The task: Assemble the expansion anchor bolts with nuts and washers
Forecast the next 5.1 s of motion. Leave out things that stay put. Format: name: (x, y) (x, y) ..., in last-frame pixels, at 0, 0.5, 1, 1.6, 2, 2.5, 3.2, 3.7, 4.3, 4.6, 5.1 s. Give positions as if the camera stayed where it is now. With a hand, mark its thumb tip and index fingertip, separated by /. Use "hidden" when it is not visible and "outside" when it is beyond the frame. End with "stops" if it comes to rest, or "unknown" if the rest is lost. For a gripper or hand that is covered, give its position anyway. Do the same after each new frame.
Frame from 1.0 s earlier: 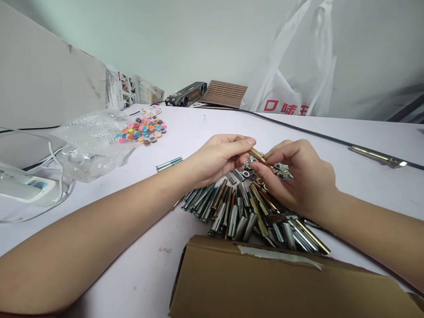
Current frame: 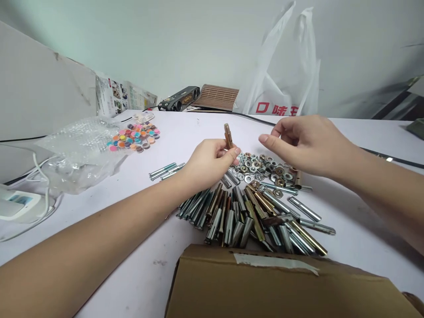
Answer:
gold anchor bolt: (229, 138) (242, 151) (237, 148) (237, 147) (238, 149) (239, 150) (244, 154) (244, 156) (241, 152) (236, 148) (236, 144)
gold expansion sleeve: (229, 142) (238, 153) (235, 151) (235, 151) (236, 152) (236, 152) (241, 156) (242, 158) (239, 154) (235, 152) (234, 147)
gold-toned washer: hidden hidden hidden hidden (257, 177) (260, 178) (260, 145) (251, 146) (246, 143) (239, 141) (238, 135)
left hand: (246, 149)/(241, 157) (243, 161)/(240, 163) (241, 161)/(238, 161) (242, 161)/(238, 163) (242, 162)/(239, 165) (242, 163)/(238, 167) (242, 166)/(237, 170) (244, 166)/(231, 173) (245, 164)/(240, 174) (244, 161)/(239, 167) (246, 158)/(239, 167)
right hand: (259, 142)/(274, 148) (256, 163)/(261, 165) (260, 157)/(254, 153) (262, 177)/(260, 180) (263, 176)/(261, 180) (266, 179)/(268, 183) (261, 147)/(266, 146) (258, 142)/(252, 144) (252, 155)/(243, 148) (255, 144)/(252, 143) (252, 157)/(244, 155)

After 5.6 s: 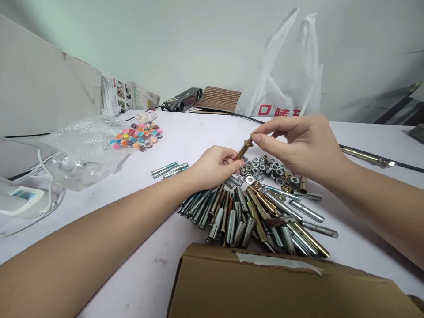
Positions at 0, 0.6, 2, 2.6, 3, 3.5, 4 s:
gold-toned washer: (248, 143) (249, 148) (247, 145) (252, 152) (247, 143) (248, 145) (250, 144)
gold hex nut: (253, 136) (252, 142) (249, 140) (255, 149) (248, 139) (251, 142) (252, 141)
right hand: (257, 136)/(252, 139) (251, 146)/(255, 144) (266, 146)/(260, 130) (256, 156)/(260, 147) (274, 145)/(265, 148) (268, 147)/(257, 139) (258, 156)/(253, 139)

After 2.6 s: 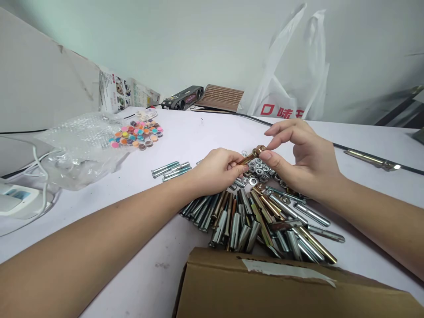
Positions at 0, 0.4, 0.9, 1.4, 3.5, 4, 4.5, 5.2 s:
gold anchor bolt: (250, 158) (245, 151) (247, 152) (251, 151) (258, 157) (260, 161) (263, 158) (276, 149)
gold expansion sleeve: (247, 160) (243, 154) (244, 156) (248, 154) (255, 156) (256, 161) (259, 158) (272, 153)
gold-toned washer: (256, 153) (250, 144) (252, 146) (258, 144) hidden (272, 162) (277, 155) hidden
gold hex nut: (260, 150) (252, 140) (255, 143) (260, 142) hidden (276, 162) (281, 156) hidden
left hand: (249, 168)/(237, 177) (249, 165)/(243, 175) (248, 165)/(242, 176) (249, 165)/(243, 176) (243, 159)/(245, 153) (246, 162)/(246, 159) (252, 155)/(238, 172) (261, 176)/(257, 165)
right hand: (261, 158)/(266, 148) (280, 147)/(271, 149) (275, 149)/(263, 140) (264, 157)/(259, 140) unknown

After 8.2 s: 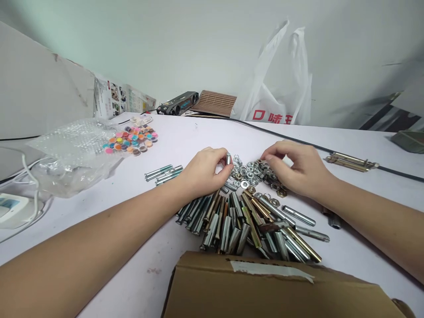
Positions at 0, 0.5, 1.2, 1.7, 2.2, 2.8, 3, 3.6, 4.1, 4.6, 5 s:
silver anchor bolt: (228, 160) (228, 156) (237, 157) (233, 152) (220, 148) (222, 149) (215, 145) (216, 146) (222, 151) (217, 153) (214, 153)
silver expansion sleeve: hidden (343, 219) (255, 162) (248, 143) (226, 133) (223, 148) (215, 146) (216, 149) (220, 154) (216, 155) (212, 156)
silver flat washer: hidden hidden hidden hidden hidden hidden (232, 172) (229, 140) (224, 137) (219, 142) (216, 147)
left hand: (232, 167)/(230, 166) (233, 164)/(233, 165) (238, 166)/(240, 166) (232, 157)/(235, 161) (232, 161)/(234, 147) (229, 158)/(226, 149) (226, 155)/(223, 146) (228, 159)/(227, 148) (228, 142)/(228, 157) (219, 134)/(226, 152) (220, 133)/(218, 157)
right hand: (266, 163)/(260, 165) (330, 215)/(369, 209) (251, 173)/(253, 172) (245, 153)/(233, 150) (228, 157)/(226, 135) (238, 173)/(236, 169) (236, 176)/(232, 180) (233, 140)/(226, 139) (231, 137)/(223, 135) (229, 152)/(214, 146) (236, 163)/(236, 168)

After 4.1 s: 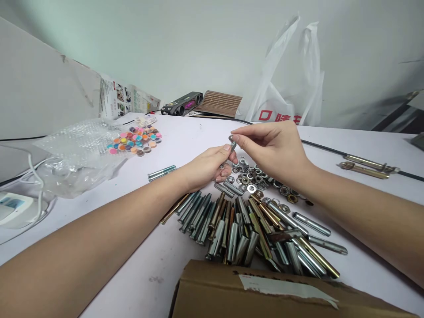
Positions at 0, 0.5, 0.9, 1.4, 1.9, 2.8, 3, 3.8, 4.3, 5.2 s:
silver flat washer: (232, 138) (226, 143) (223, 148) (230, 151) (232, 152) hidden hidden (230, 152) (229, 149) hidden
silver spring washer: hidden hidden hidden (240, 164) (239, 144) (234, 145) (235, 148) (231, 151) (230, 149) hidden
silver hex nut: hidden hidden hidden hidden hidden hidden hidden hidden (234, 166) (245, 155)
left hand: (235, 143)/(235, 159) (226, 134)/(233, 154) (228, 133)/(225, 158) (235, 139)/(239, 154) (235, 138)/(234, 156) (234, 136)/(235, 158) (236, 137)/(239, 161) (235, 140)/(234, 157) (232, 135)/(233, 154) (247, 156)/(241, 166)
right hand: (239, 138)/(231, 135) (237, 154)/(221, 147) (244, 165)/(243, 170) (241, 169)/(248, 172) (242, 145)/(241, 149) (239, 152)/(235, 153) (237, 155)/(235, 143) (239, 151)/(235, 157) (233, 168)/(232, 165) (243, 160)/(246, 153)

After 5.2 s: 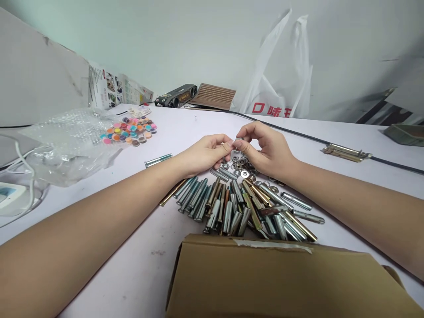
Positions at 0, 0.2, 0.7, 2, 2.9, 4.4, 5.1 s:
left hand: (239, 141)/(234, 152) (239, 142)/(231, 155) (237, 137)/(231, 153) (236, 136)/(231, 153) (236, 136)/(230, 153) (225, 147)/(233, 142) (225, 149)/(232, 141)
right hand: (236, 145)/(238, 139) (236, 144)/(233, 138) (237, 140)/(235, 142) (233, 153)/(230, 136) (236, 152)/(230, 139) (234, 151)/(232, 149) (236, 154)/(230, 141)

